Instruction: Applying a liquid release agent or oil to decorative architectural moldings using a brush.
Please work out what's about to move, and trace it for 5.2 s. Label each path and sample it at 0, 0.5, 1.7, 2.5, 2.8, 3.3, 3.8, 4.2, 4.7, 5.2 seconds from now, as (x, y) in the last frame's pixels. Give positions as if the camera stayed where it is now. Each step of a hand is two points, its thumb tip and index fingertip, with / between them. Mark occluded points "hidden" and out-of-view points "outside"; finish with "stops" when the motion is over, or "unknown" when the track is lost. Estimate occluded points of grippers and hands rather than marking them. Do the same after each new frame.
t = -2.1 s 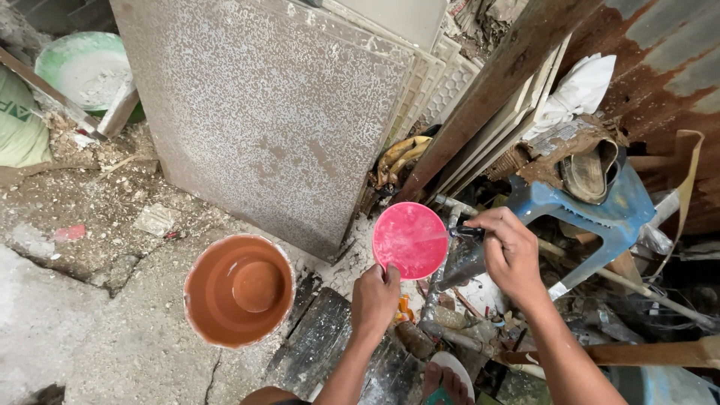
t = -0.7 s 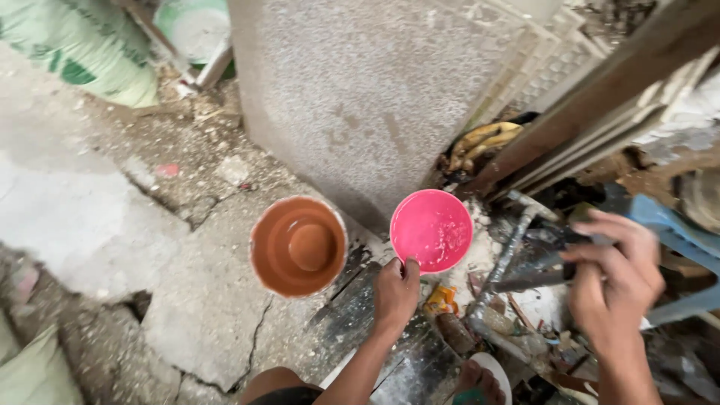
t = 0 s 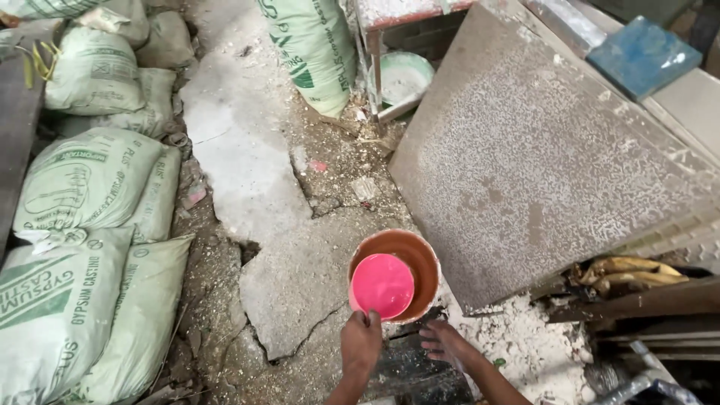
pink plastic water dipper: (381, 287) (350, 296) (356, 263) (549, 329) (595, 353) (602, 355) (595, 349) (592, 347) stops
black tap handle: outside outside outside outside (694, 397) (699, 404) outside (700, 404) stops
left hand: (374, 311)/(372, 327) (352, 320)/(346, 332) (366, 302)/(355, 298) (520, 352)/(503, 348) (563, 379)/(543, 373) (579, 386)/(555, 388) (571, 381)/(551, 388) (567, 378)/(550, 385) (561, 376)/(551, 386) (559, 377)/(548, 386)
right hand: (433, 321)/(427, 321) (420, 310)/(418, 314) (440, 322)/(439, 321) outside outside/(689, 398) (685, 393)/(698, 386) outside/(717, 393) outside/(707, 392) outside/(709, 396) outside/(712, 398)

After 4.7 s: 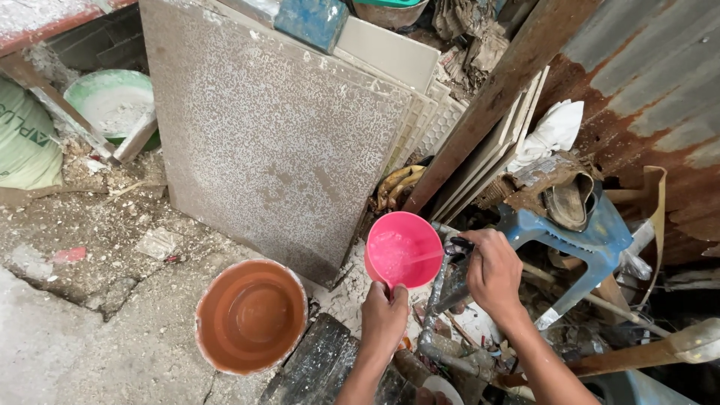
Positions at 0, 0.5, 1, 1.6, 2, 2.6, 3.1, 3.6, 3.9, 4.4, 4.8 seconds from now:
pink plastic water dipper: (404, 251) (402, 253) (404, 255) (413, 257) (417, 261) (419, 262) (409, 262) (320, 282) (237, 331) (160, 383) (161, 360)
left hand: (401, 286)/(400, 298) (401, 288)/(399, 300) (403, 290)/(402, 302) (408, 291)/(405, 303) (410, 295)/(407, 307) (412, 296)/(408, 308) (407, 298)/(401, 309) (343, 306)/(332, 316) (273, 340)/(267, 349) (209, 387)/(192, 401) (216, 370)/(202, 382)
right hand: (478, 248)/(465, 235) (481, 246)/(467, 236) (484, 247)/(469, 238) (489, 254)/(473, 252) (480, 260)/(472, 255) (469, 259)/(468, 250) (489, 269)/(482, 267) (487, 242)/(479, 230) (336, 293)/(330, 281) (307, 314)/(302, 310) (312, 307)/(305, 311)

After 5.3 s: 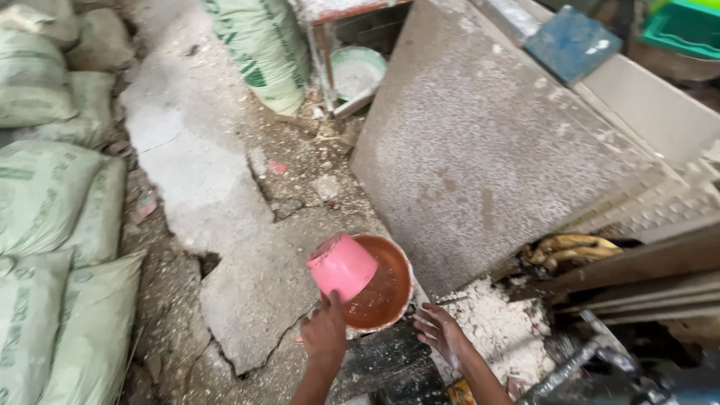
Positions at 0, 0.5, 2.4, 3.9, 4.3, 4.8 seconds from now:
pink plastic water dipper: (342, 267) outside outside hidden hidden hidden
orange plastic bucket: (371, 285) (371, 285) (141, 145) outside outside outside
left hand: (333, 312)/(332, 300) (536, 162)/(577, 138) outside outside outside outside
right hand: (435, 308)/(424, 305) (477, 313)/(463, 300) (460, 191)/(445, 181) outside outside outside

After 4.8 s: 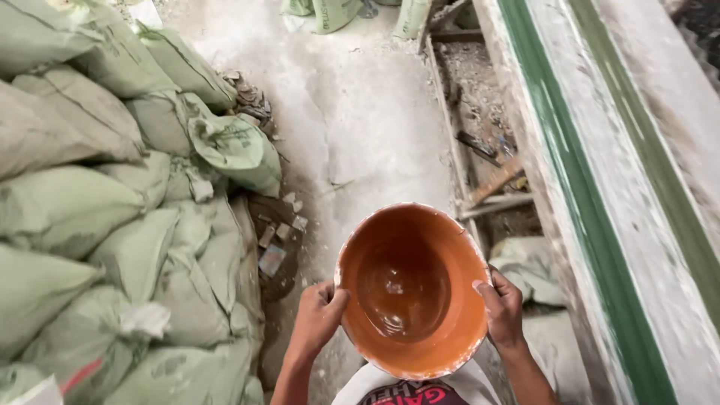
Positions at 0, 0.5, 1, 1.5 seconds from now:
orange plastic bucket: (413, 290) (358, 86) outside outside
left hand: (343, 294)/(342, 308) (310, 94)/(311, 107) outside outside
right hand: (479, 285)/(470, 274) (405, 71)/(400, 72) outside outside

